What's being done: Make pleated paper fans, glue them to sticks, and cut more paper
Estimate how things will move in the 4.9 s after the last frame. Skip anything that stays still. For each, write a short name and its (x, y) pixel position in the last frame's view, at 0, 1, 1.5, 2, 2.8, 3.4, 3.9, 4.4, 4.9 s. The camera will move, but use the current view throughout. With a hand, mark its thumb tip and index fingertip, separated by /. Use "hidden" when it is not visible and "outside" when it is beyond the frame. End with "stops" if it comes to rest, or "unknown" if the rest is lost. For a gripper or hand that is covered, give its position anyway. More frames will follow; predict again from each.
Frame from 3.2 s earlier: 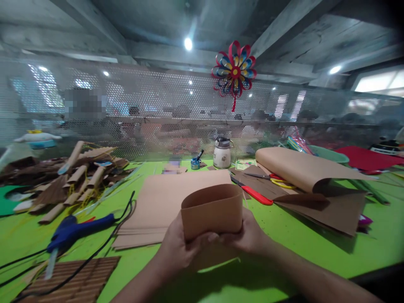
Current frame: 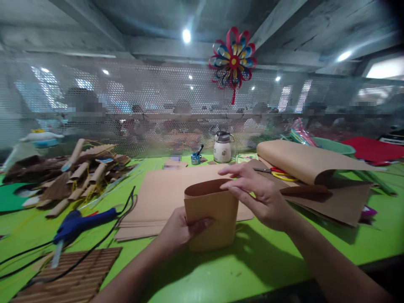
left hand: (214, 221)/(217, 217) (214, 221)/(213, 214) (212, 218)/(209, 215) (217, 221)/(215, 211) (219, 222)/(219, 219) (210, 211)/(211, 212) stops
right hand: (236, 192)/(224, 193) (233, 192)/(236, 200) (228, 211)/(218, 185) (217, 217)/(210, 206) (218, 202)/(216, 201) (217, 222)/(207, 209) (212, 219)/(206, 211) (211, 223)/(206, 212) (211, 225)/(205, 214)

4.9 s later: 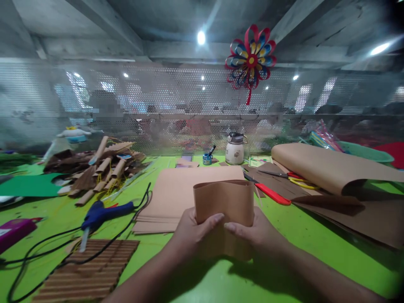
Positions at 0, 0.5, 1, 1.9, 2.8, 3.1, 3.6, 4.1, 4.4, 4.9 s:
folded kraft paper sheet: (224, 219) (225, 220) (226, 219) (228, 223) (227, 222) (228, 225) (230, 233) (227, 224) (219, 213) (215, 211)
left hand: (225, 217)/(225, 217) (226, 217)/(223, 219) (227, 218)/(225, 220) (229, 222)/(225, 219) (228, 220)/(223, 224) (229, 222)/(223, 225) (230, 221)/(230, 222) (231, 215)/(230, 211) (219, 205)/(219, 202) (211, 199)/(215, 200)
right hand: (227, 228)/(218, 215) (238, 215)/(225, 208) (254, 201)/(248, 197) (256, 199)/(254, 202) (260, 198)/(256, 198) (261, 195)/(258, 199) (259, 191)/(260, 205) (249, 192)/(254, 209) (241, 197)/(245, 214) (230, 208)/(235, 221)

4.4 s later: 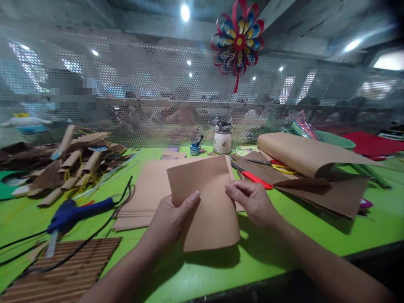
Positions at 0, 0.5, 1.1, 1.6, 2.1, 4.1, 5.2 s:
folded kraft paper sheet: (205, 203) (202, 201) (212, 229) (206, 239) (202, 233) (209, 230) (214, 236)
red utility knife: (252, 177) (252, 177) (252, 177) (252, 177) (252, 177) (252, 177) (260, 192)
left hand: (205, 195)/(205, 192) (197, 190)/(202, 190) (210, 210)/(215, 216) (222, 225)/(222, 209) (217, 210)/(221, 201) (186, 294)/(188, 281) (210, 223)/(208, 200)
right hand: (226, 186)/(230, 202) (215, 197)/(221, 208) (226, 260)/(245, 278) (222, 297)/(211, 269) (209, 291)/(205, 257) (256, 288)/(247, 245) (271, 201)/(258, 197)

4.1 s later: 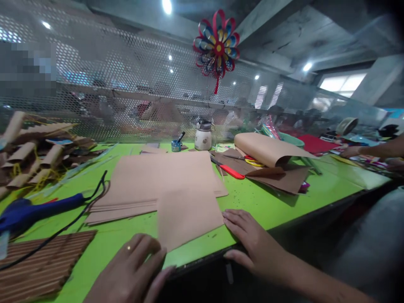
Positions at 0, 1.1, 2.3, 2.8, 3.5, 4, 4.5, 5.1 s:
folded kraft paper sheet: (188, 214) (193, 216) (190, 227) (191, 230) (188, 231) (190, 231) (188, 231) (201, 226)
red utility knife: (229, 169) (231, 178) (250, 246) (247, 255) (244, 259) (236, 267) (229, 269) (246, 252)
left hand: (167, 265)/(169, 257) (189, 207)/(187, 187) (199, 220)/(199, 219) (198, 232)/(199, 231) (193, 230)/(198, 228) (194, 229)/(198, 228) (194, 227)/(196, 228) (190, 232)/(186, 242)
right hand: (226, 253)/(221, 223) (241, 186)/(231, 184) (270, 256)/(246, 240) (259, 266)/(237, 247) (258, 274)/(237, 252) (249, 278)/(229, 255) (243, 283)/(224, 258) (258, 261)/(241, 243)

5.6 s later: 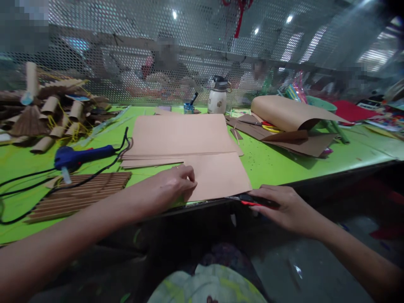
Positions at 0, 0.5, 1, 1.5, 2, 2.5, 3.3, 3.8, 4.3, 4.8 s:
folded kraft paper sheet: (216, 177) (215, 177) (216, 177) (215, 176) (213, 177) (215, 177) (223, 170) (225, 169) (223, 176) (228, 175)
red utility knife: (251, 200) (248, 206) (236, 208) (225, 208) (222, 228) (235, 142) (242, 136) stops
left hand: (189, 191)/(186, 201) (186, 191)/(196, 194) (187, 192)/(195, 194) (186, 192)/(193, 197) (185, 190)/(194, 196) (197, 196)/(193, 193) (192, 193)/(201, 168) (193, 189)/(201, 170) (203, 173)/(203, 181) (229, 165)/(229, 165)
right hand: (255, 207)/(247, 197) (265, 216)/(250, 200) (254, 219)/(240, 203) (239, 219)/(226, 204) (246, 238)/(229, 219) (241, 143)/(241, 135) (261, 111)/(267, 117) (245, 134)/(248, 132) (235, 162)/(223, 159) (235, 139)/(232, 138)

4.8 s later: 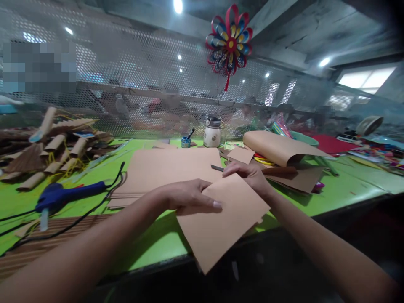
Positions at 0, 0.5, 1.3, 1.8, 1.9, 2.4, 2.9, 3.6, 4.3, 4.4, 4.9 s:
folded kraft paper sheet: (222, 219) (201, 173) (205, 196) (198, 205) (198, 209) (200, 216) (201, 215) (202, 218) (197, 214) stops
left hand: (222, 208)/(223, 205) (203, 171)/(197, 163) (200, 175)/(198, 170) (188, 186)/(177, 189) (186, 189)/(177, 192) (179, 203)/(178, 208) (190, 199)/(188, 203) (195, 238)/(200, 242) (194, 246)/(206, 234) (192, 248)/(204, 235) (194, 257)/(204, 231)
right hand: (228, 179)/(225, 177) (228, 154)/(221, 162) (211, 185)/(223, 182) (211, 185)/(218, 189) (209, 187)/(217, 192) (208, 195)/(209, 201) (208, 197)/(211, 201) (209, 197)/(212, 199) (204, 268)/(199, 251) (203, 274)/(197, 250) (212, 279)/(204, 245)

